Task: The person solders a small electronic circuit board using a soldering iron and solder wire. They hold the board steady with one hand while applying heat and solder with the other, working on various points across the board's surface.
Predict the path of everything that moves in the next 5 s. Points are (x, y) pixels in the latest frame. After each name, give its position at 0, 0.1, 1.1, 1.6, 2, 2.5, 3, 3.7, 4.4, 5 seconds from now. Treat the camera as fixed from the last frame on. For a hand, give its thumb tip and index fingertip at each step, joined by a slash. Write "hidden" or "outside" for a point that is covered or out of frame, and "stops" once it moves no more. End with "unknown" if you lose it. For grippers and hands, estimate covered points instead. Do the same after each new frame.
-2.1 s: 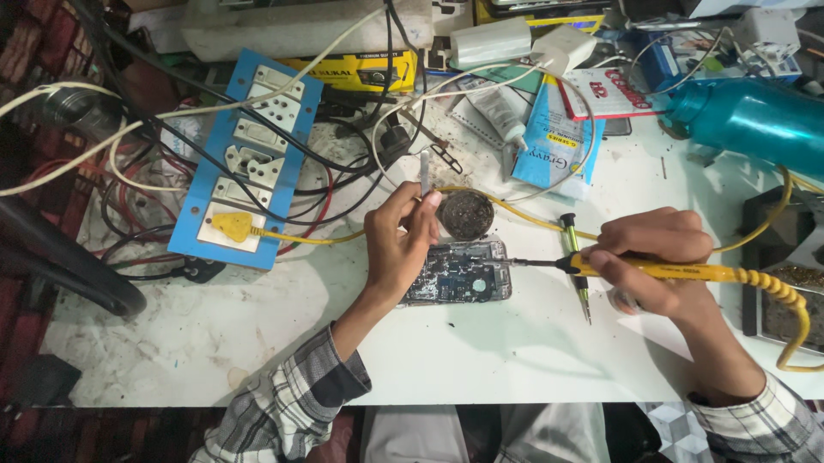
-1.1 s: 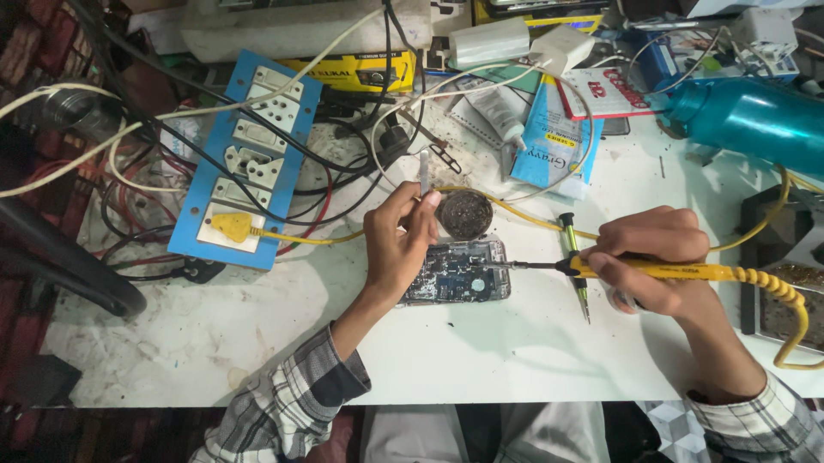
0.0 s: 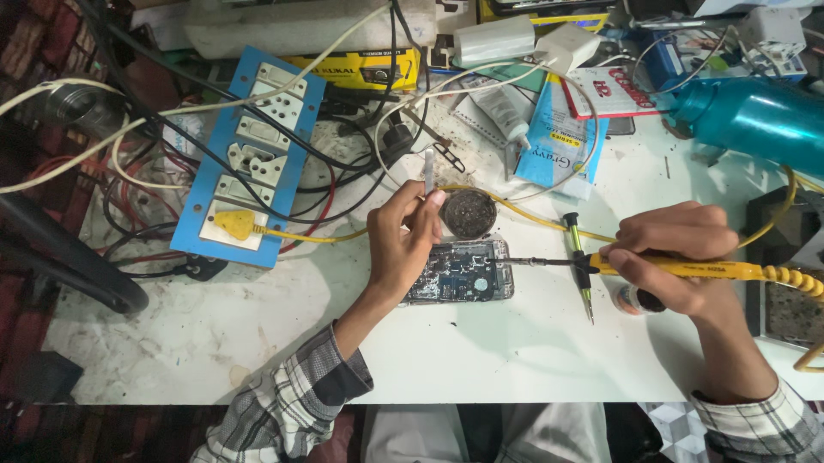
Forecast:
yellow soldering iron: (644, 266) (644, 266) (637, 268) (627, 269) (629, 268) (630, 268) (604, 273) (599, 280) stops
right hand: (618, 248)/(624, 258) (621, 247)/(624, 258) (613, 251)/(615, 256) (596, 274)/(597, 264) (607, 255)/(611, 261) (609, 256)/(603, 254) (584, 259)/(580, 259) (580, 265)/(578, 267) (585, 263)/(583, 268) (577, 265)/(576, 270)

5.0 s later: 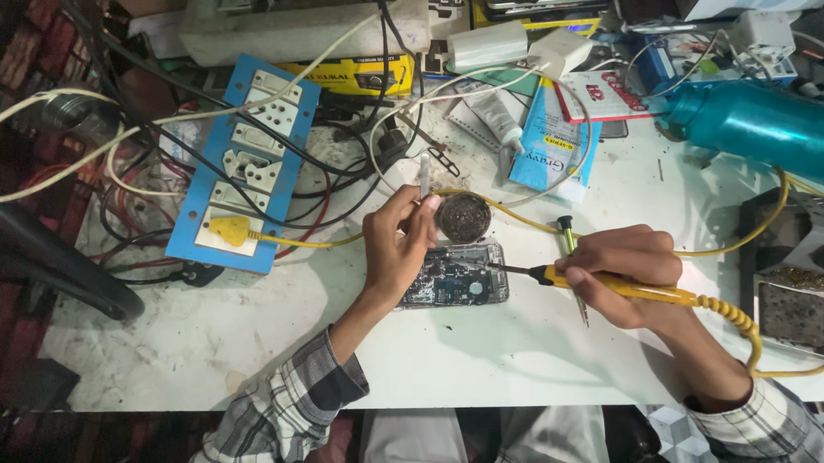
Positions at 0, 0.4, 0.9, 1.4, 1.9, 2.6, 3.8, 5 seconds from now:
yellow soldering iron: (590, 282) (578, 288) (575, 293) (575, 298) (572, 303) (584, 299) (608, 277) (605, 276)
right hand: (570, 266)/(569, 270) (558, 273)/(563, 278) (555, 280)/(556, 279) (553, 283)/(553, 280) (553, 288)/(554, 287) (565, 286)/(566, 290) (572, 260)/(591, 271) (573, 255)/(590, 267)

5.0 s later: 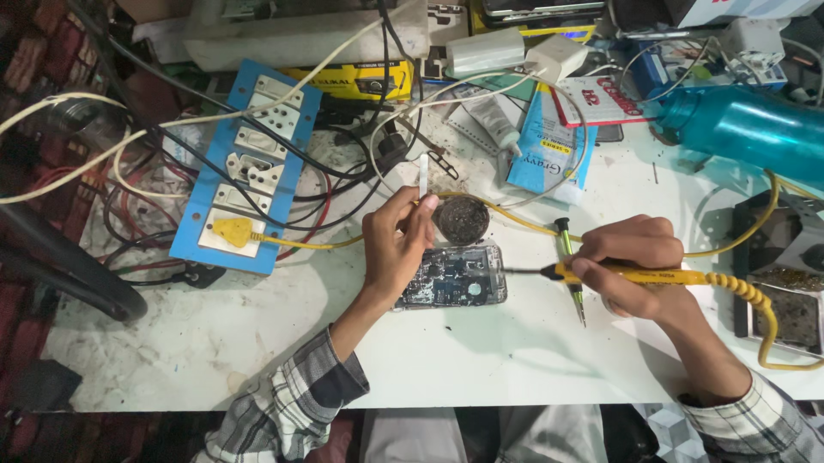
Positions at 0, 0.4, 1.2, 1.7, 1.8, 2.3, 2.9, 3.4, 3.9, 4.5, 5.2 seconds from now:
yellow soldering iron: (603, 274) (601, 272) (606, 272) (611, 273) (610, 273) (608, 275) (608, 275) (609, 276) (613, 276) (621, 274) (621, 267)
right hand: (571, 254)/(588, 265) (572, 263)/(587, 264) (577, 266)/(591, 269) (590, 265)/(590, 266) (594, 260)/(593, 270) (591, 263)/(593, 270) (591, 264)/(591, 275) (591, 262)/(589, 271) (593, 262)/(596, 278) (584, 272)/(601, 271) (590, 263)/(594, 260)

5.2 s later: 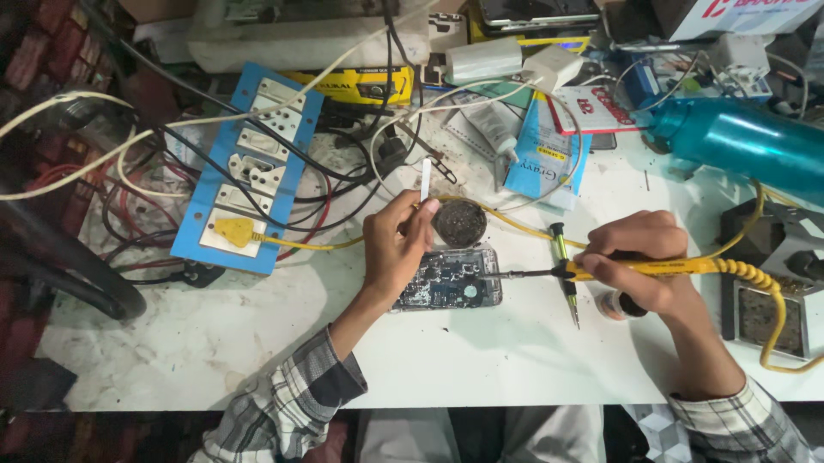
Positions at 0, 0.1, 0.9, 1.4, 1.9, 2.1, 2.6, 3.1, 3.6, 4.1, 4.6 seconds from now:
yellow soldering iron: (614, 269) (605, 269) (605, 264) (606, 265) (602, 264) (592, 267) (597, 267) (581, 270) (575, 274) stops
right hand: (585, 265)/(589, 262) (580, 268)/(586, 265) (585, 259)/(587, 259) (588, 259)/(593, 263) (579, 255)/(589, 261) (572, 260)/(582, 267) (581, 257)/(574, 254) (565, 261)/(559, 256) (559, 265)/(553, 259) (556, 267)/(557, 267) (556, 271)/(557, 269)

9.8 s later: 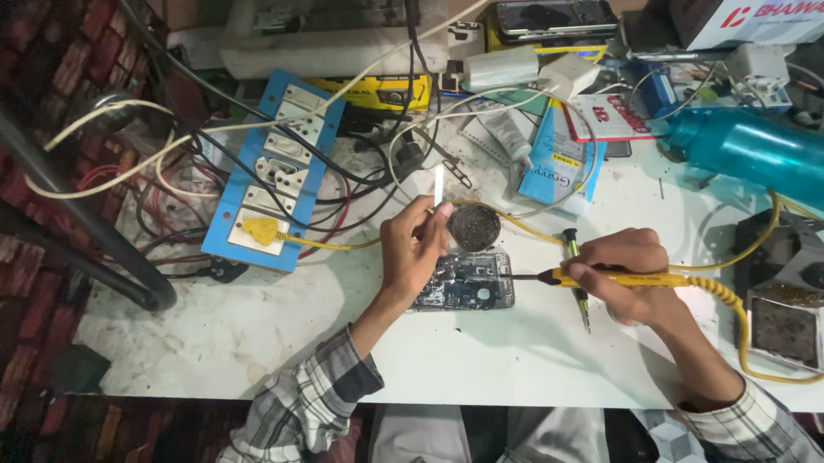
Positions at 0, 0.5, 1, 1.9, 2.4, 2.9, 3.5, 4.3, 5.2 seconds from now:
silver tweezers: (438, 207) (442, 211) (441, 211) (441, 209) (441, 210) (445, 213) (431, 218) (411, 249) (404, 257)
left hand: (449, 205)/(452, 212) (453, 208)/(454, 214) (452, 210)/(456, 214) (451, 210)/(455, 215) (452, 210)/(455, 213) (454, 211)/(456, 215) (441, 208)/(442, 211) (411, 232)/(410, 237) (408, 249)/(407, 255)
right hand: (575, 269)/(572, 267) (582, 280)/(579, 274) (586, 265)/(580, 265) (576, 264)/(573, 268) (574, 269)/(572, 273) (566, 283)/(564, 280) stops

